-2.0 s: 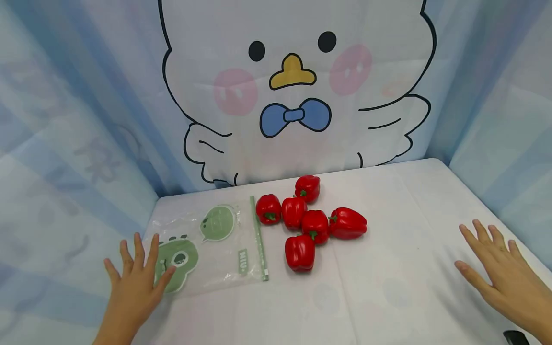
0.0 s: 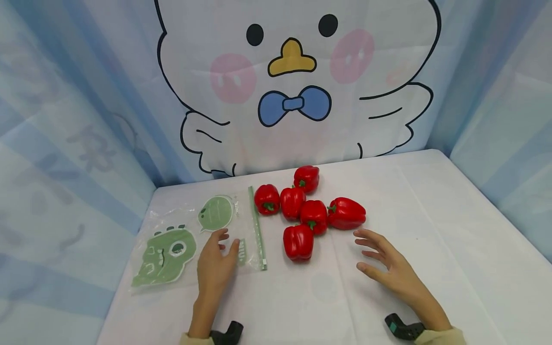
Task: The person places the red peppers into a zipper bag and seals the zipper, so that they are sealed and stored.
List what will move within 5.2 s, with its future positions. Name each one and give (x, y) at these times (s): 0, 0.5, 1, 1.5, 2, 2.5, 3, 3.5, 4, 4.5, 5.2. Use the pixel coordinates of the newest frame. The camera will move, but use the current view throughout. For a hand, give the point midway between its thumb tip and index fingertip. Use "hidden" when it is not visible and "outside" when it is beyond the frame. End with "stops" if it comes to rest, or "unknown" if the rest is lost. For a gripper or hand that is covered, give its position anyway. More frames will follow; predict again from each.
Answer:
red bell pepper: (298, 242) (298, 242) (298, 242) (298, 242) (296, 243) (296, 244) (295, 246) (288, 245) (276, 232) (263, 215) (255, 217)
left hand: (234, 235) (249, 237) (259, 240) (256, 244) (248, 246) (244, 247) (246, 248) (241, 246) stops
right hand: (358, 245) (337, 244) (319, 244) (310, 242) (306, 242) (304, 244) (302, 246) (295, 245) (284, 230) (273, 214) (264, 215)

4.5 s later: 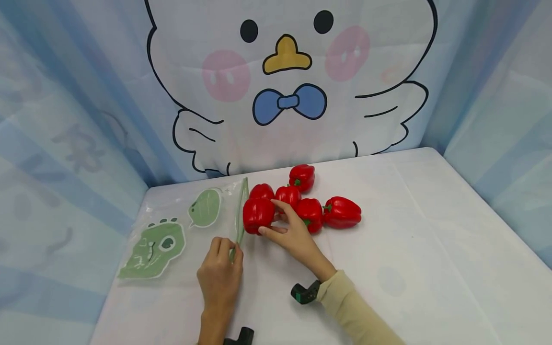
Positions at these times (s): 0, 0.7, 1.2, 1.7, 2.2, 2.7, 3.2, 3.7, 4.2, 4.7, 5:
clear zipper bag with green dinosaur print: (188, 232) (189, 232) (191, 235) (189, 240) (186, 249) (187, 253) stops
red bell pepper: (258, 216) (250, 217) (248, 224) (244, 231) (238, 233) (235, 237) stops
right hand: (268, 214) (259, 216) (254, 223) (249, 230) (245, 233) (244, 237) (244, 237) (243, 237) (245, 235) (253, 229) (260, 224)

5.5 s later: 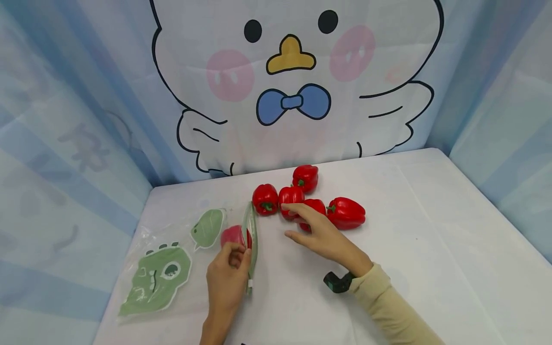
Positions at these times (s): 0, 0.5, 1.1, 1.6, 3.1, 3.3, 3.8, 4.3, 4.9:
elongated red bell pepper: (347, 214) (347, 214) (347, 214) (345, 213) (348, 209) (348, 207) (345, 203) (335, 203) (311, 210)
right hand: (286, 221) (306, 210) (332, 200) (341, 203) (347, 203) (348, 202) (345, 199) (335, 199) (311, 206)

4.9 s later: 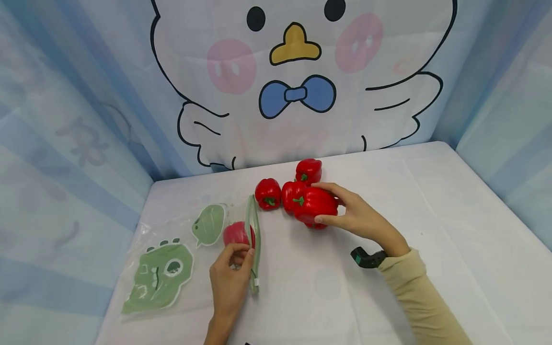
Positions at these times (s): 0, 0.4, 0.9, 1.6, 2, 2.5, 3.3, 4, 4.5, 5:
elongated red bell pepper: (316, 206) (297, 210) (277, 217) (268, 221) (267, 222) (266, 226) (258, 228) (250, 230) (244, 231) (241, 233)
right hand: (315, 202) (296, 205) (278, 211) (273, 215) (273, 216) (275, 219) (269, 223) (261, 227) (257, 230) (255, 231)

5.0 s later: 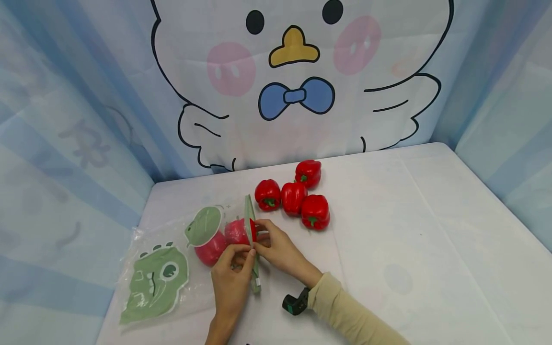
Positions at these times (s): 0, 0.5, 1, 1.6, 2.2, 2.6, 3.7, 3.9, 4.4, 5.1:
right hand: (255, 232) (253, 236) (254, 237) (264, 231) (284, 221) (303, 213) (317, 213) stops

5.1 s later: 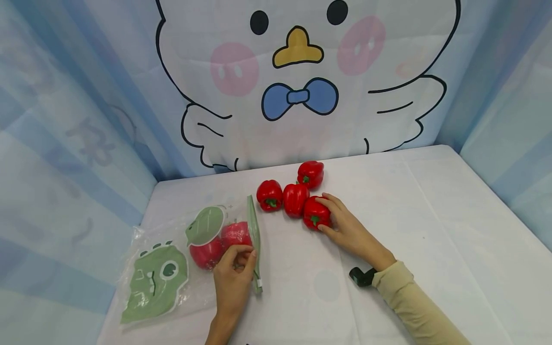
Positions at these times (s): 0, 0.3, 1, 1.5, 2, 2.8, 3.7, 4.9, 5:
red bell pepper: (317, 214) (317, 217) (309, 234) (298, 238) (284, 239) (266, 233) (257, 235) (246, 237) (245, 237)
right hand: (318, 212) (319, 214) (311, 228) (300, 232) (286, 234) (269, 229) (261, 230) (257, 236) (257, 236)

